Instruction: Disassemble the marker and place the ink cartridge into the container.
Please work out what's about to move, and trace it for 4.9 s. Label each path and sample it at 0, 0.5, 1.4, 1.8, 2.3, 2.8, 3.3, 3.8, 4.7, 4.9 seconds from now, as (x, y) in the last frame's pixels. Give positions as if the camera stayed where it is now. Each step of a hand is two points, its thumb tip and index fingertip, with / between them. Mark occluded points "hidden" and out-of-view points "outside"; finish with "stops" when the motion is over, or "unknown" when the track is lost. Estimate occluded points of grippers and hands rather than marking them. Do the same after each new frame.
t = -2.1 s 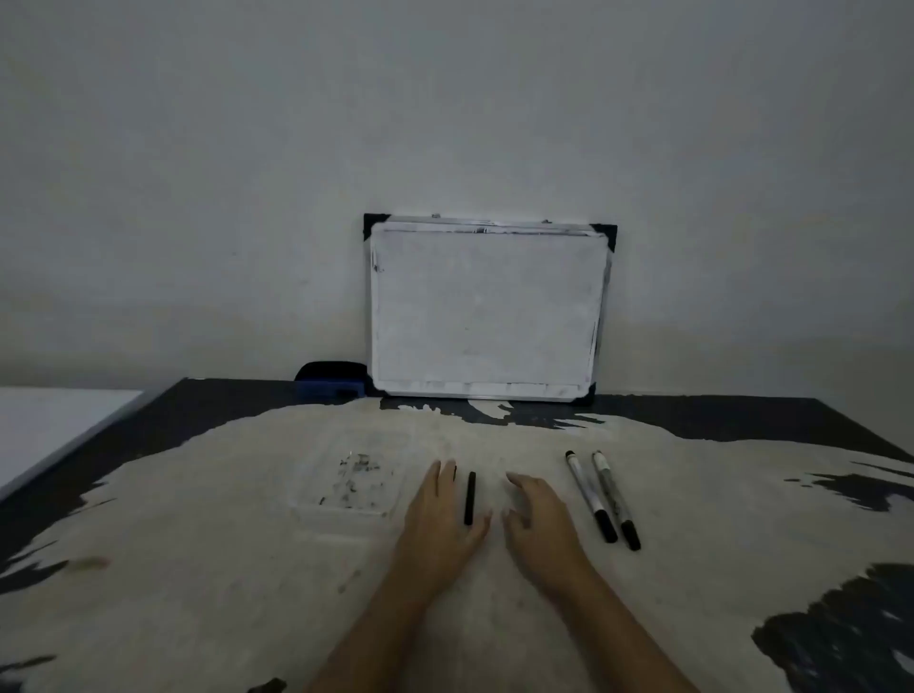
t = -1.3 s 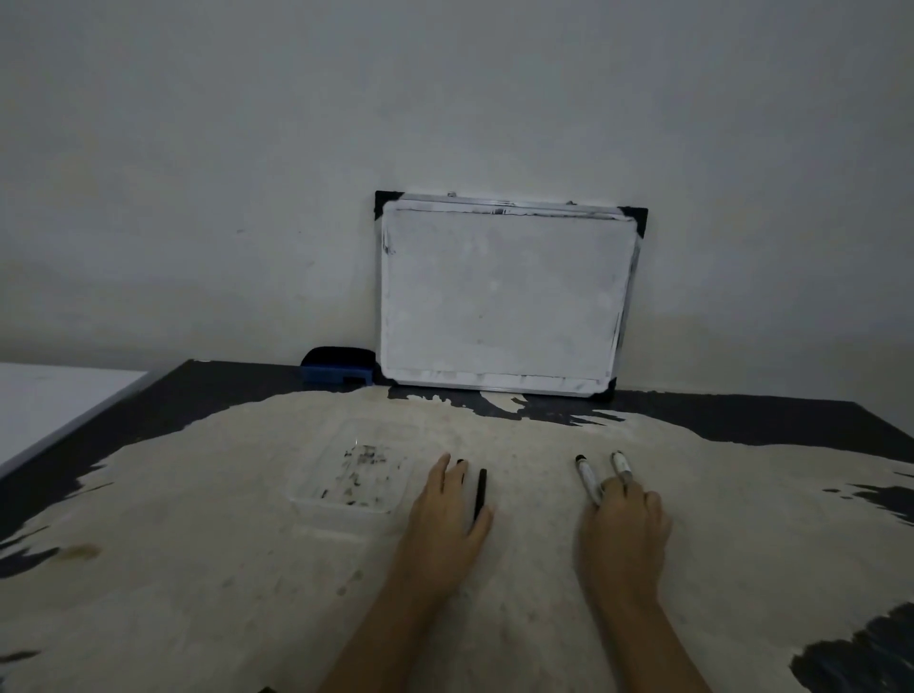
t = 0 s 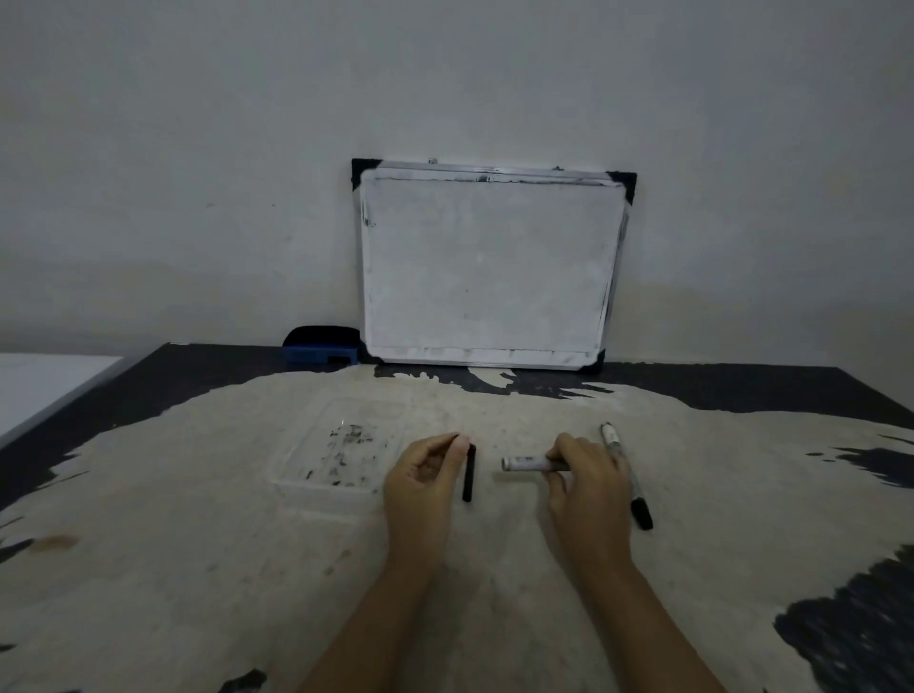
white marker with black cap: (550, 464) (581, 452) (556, 456) (540, 452) (528, 443) (529, 446) hidden (344, 407) (348, 410) (343, 400)
black marker end plug: (476, 468) (495, 497) (490, 496) (484, 501) stops
black ink cartridge: hidden hidden (516, 489) (492, 472) (473, 442) (361, 455) (370, 482) stops
black ink cartridge: (468, 474) (468, 474) (468, 474) (468, 474) (468, 474) (468, 474) (468, 474) (468, 474) (457, 460) (490, 409)
left hand: (462, 442)/(464, 431) (501, 484)/(502, 477) (502, 489)/(503, 475) (509, 475)/(501, 446) (456, 442)/(456, 433) (349, 442)/(341, 431) (489, 442)/(490, 427) (379, 395)/(378, 383) (401, 401)/(395, 379) (434, 401)/(424, 375)
right hand: (549, 476)/(544, 473) (579, 462)/(554, 462) (562, 466)/(543, 479) (553, 474)/(530, 456) (547, 458)/(535, 434) (541, 463)/(533, 433) (491, 470)/(501, 443) (456, 490)/(454, 462) (484, 481)/(477, 474) (534, 434)/(522, 423)

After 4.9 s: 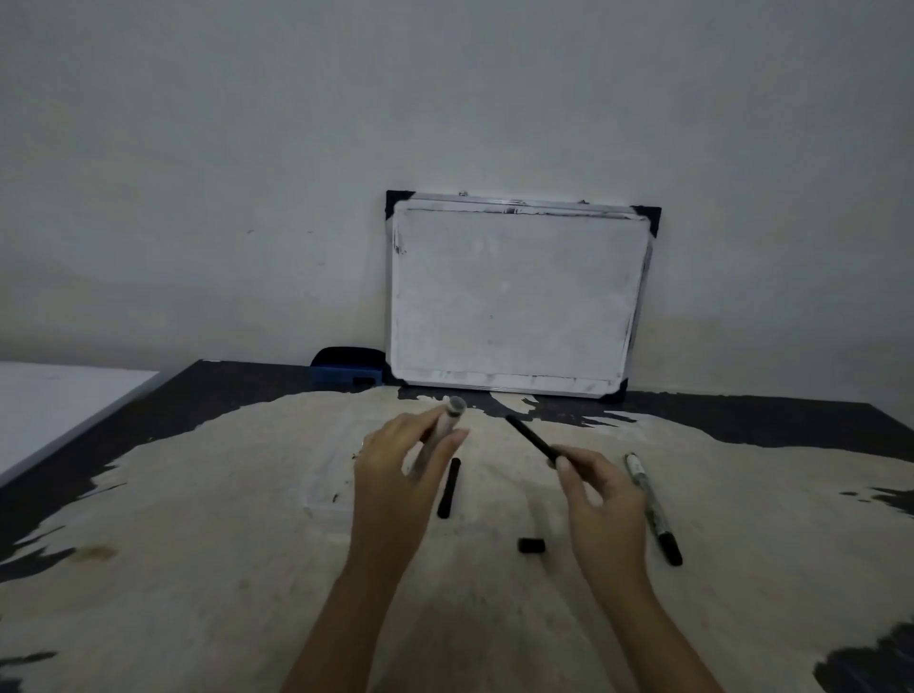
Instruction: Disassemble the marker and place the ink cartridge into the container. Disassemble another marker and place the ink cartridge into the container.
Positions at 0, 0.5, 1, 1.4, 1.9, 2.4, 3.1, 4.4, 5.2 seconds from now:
white marker with black cap: (438, 434) (445, 470) (459, 484) (471, 505) (509, 592) (533, 616) (544, 601) (524, 534) (635, 542)
black marker end plug: (531, 546) (531, 546) (531, 546) (531, 546) (531, 546) outside (576, 510) (507, 431) (607, 472)
black ink cartridge: (533, 439) (535, 460) (522, 470) hidden hidden hidden hidden hidden hidden
left hand: (467, 427)/(456, 401) (482, 458)/(479, 430) (498, 475)/(499, 461) (500, 484)/(500, 464) (542, 515)/(542, 497) (549, 530)/(547, 508) (545, 502)/(539, 468) (507, 452)/(517, 455) (511, 519)/(489, 475)
right hand: (560, 462)/(549, 451) (567, 462)/(548, 457) (523, 483)/(521, 432) (559, 474)/(548, 486) (595, 552)/(626, 565) (623, 673)/(636, 645) (571, 495)/(566, 476) (535, 486)/(528, 455) (631, 506)/(635, 477)

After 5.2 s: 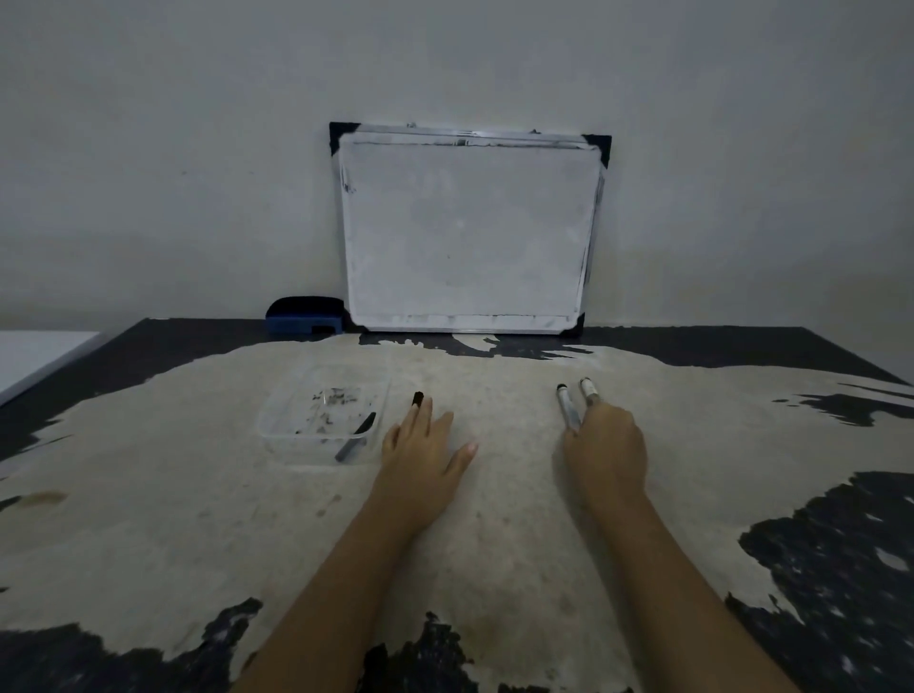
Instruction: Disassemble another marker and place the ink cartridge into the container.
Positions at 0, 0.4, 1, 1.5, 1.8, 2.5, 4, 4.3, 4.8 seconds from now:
worn gray-label marker with black cap: (591, 394) (593, 401) (588, 395) (483, 409) (477, 412) (489, 399) (539, 406) (531, 417) (533, 417)
white and black marker end plug: (586, 383) (586, 382) (563, 360) (430, 372) (426, 374) (429, 387) (487, 457) stops
left hand: (472, 438)/(451, 403) (471, 439)/(454, 406) (468, 431)/(452, 398) (422, 371)/(455, 351) (422, 372)/(450, 371) (428, 384)/(444, 374) (495, 440)/(484, 412) (498, 445)/(476, 409) (494, 438)/(470, 406)
right hand: (586, 421)/(590, 396) (588, 399)/(606, 410) (599, 400)/(611, 415) (507, 401)/(491, 449) (500, 405)/(511, 454) (516, 404)/(514, 413) (559, 415)/(549, 407) (554, 422)/(538, 413) (557, 414)/(545, 406)

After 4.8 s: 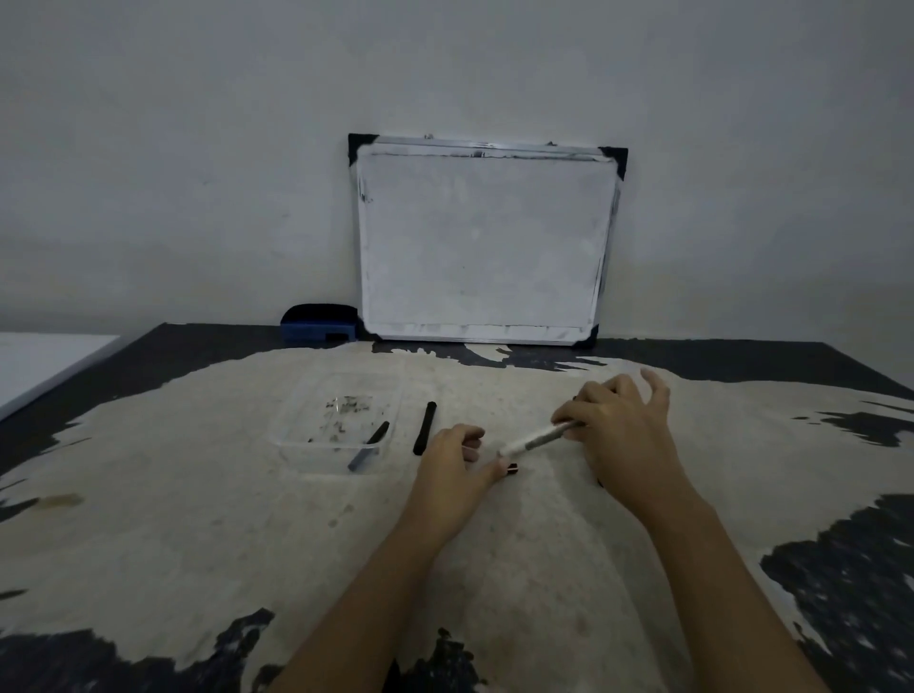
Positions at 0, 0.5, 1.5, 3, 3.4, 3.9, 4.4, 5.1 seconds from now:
worn gray-label marker with black cap: (551, 433) (542, 420) (539, 411) (549, 403) (553, 405) (549, 415) (569, 407) (558, 409)
black ink cartridge: hidden hidden hidden hidden hidden (500, 464) (502, 441) (484, 433)
left hand: (506, 451)/(483, 417) (501, 450)/(483, 419) (476, 420)/(486, 420) (468, 423)/(475, 415) (471, 426)/(478, 414) (471, 426)/(481, 415) (485, 426)/(495, 419) (500, 431)/(505, 416)
right hand: (571, 428)/(558, 419) (568, 426)/(558, 416) (544, 411)/(543, 387) (533, 401)/(542, 407) (537, 400)/(546, 405) (542, 401)/(549, 408) (567, 394)/(569, 402) (556, 397)/(552, 404)

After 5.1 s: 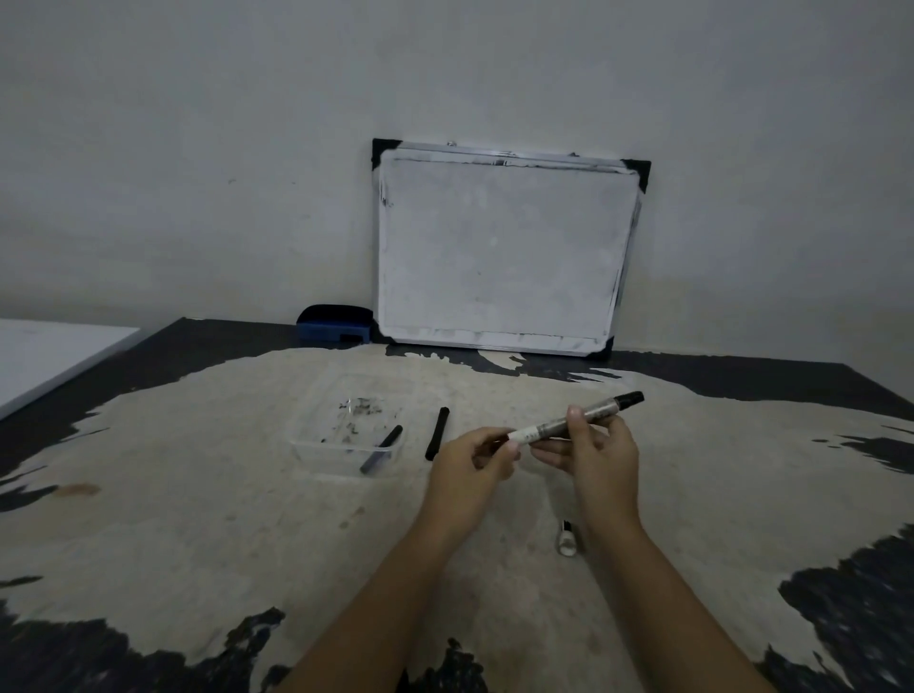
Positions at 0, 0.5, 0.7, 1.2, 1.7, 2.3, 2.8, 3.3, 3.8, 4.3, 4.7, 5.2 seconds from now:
worn gray-label marker with black cap: (574, 420) (540, 407) (545, 420) (548, 409) (526, 406) (402, 359) (372, 361) (413, 366) (423, 351) (436, 390) (452, 417) (458, 427)
black ink cartridge: (437, 433) (437, 433) (437, 433) (437, 433) (437, 433) (437, 433) (421, 425) (431, 428) (513, 383) (528, 382) (539, 410) hidden
black ink cartridge: (500, 442) (466, 427) (475, 427) (363, 391) (371, 411) (380, 436) stops
left hand: (514, 440)/(520, 425) (487, 419)/(491, 405) (498, 423)/(501, 405) (350, 384)/(349, 375) (435, 363)/(429, 344) (391, 345)/(390, 336) (362, 343)/(361, 340) (420, 357)/(412, 336) (445, 356)/(433, 336) (460, 390)/(461, 361) (487, 414)/(490, 386) (498, 422)/(500, 398)
right hand: (573, 408)/(567, 415) (557, 425)/(565, 369) (554, 422)/(552, 401) (555, 433)/(561, 407) (520, 424)/(528, 405) (476, 437)/(483, 406) (423, 459)/(422, 433) (443, 456)/(436, 429) (545, 401)/(538, 388) (557, 389)/(545, 378) (533, 393)/(528, 362) (540, 445)/(546, 440)

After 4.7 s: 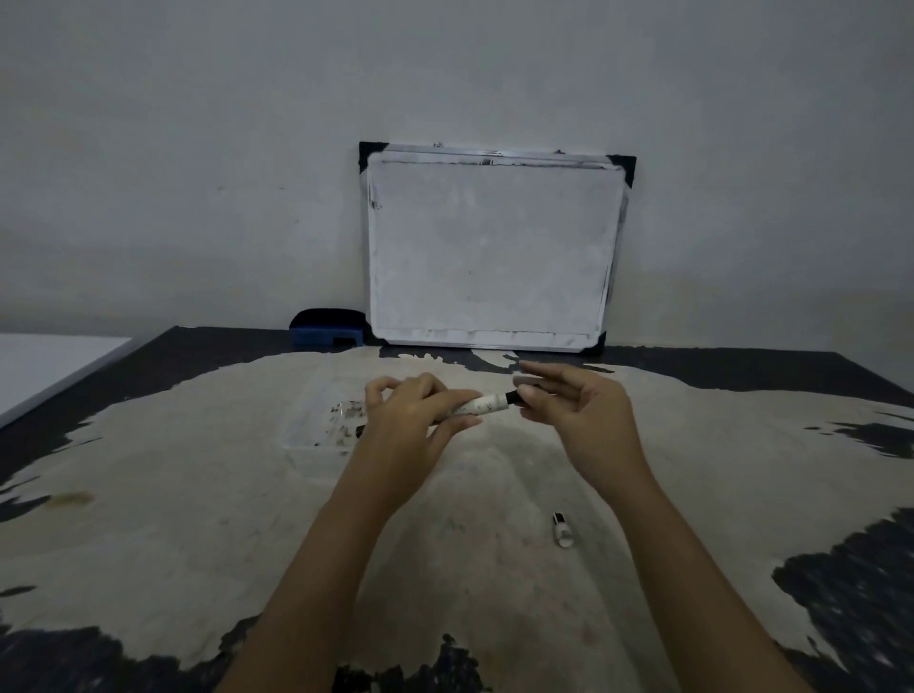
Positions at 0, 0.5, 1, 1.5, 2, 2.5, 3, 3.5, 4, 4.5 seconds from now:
worn gray-label marker with black cap: (443, 414) (449, 424) (445, 425) (447, 422) (443, 418) (443, 421) (450, 380) (550, 389) (605, 428) (604, 427)
white and black marker end plug: (563, 530) (563, 530) (548, 482) (523, 408) (513, 413) (514, 420) (450, 299) (529, 334) (594, 400) (592, 401)
left hand: (477, 410)/(481, 383) (489, 417)/(491, 394) (484, 420)/(485, 396) (483, 414)/(489, 392) (483, 416)/(488, 403) (483, 419)/(487, 414) (462, 353)/(462, 338) (500, 418)/(474, 372) (490, 450)/(470, 412) (488, 450)/(469, 414)
right hand: (523, 388)/(517, 358) (532, 440)/(538, 435) (546, 501)/(556, 480) (530, 408)/(517, 398) (518, 408)/(513, 404) (514, 406)/(513, 415) (473, 425)/(468, 383) (557, 416)/(557, 417) (616, 432)/(635, 460) (590, 441)/(621, 453)

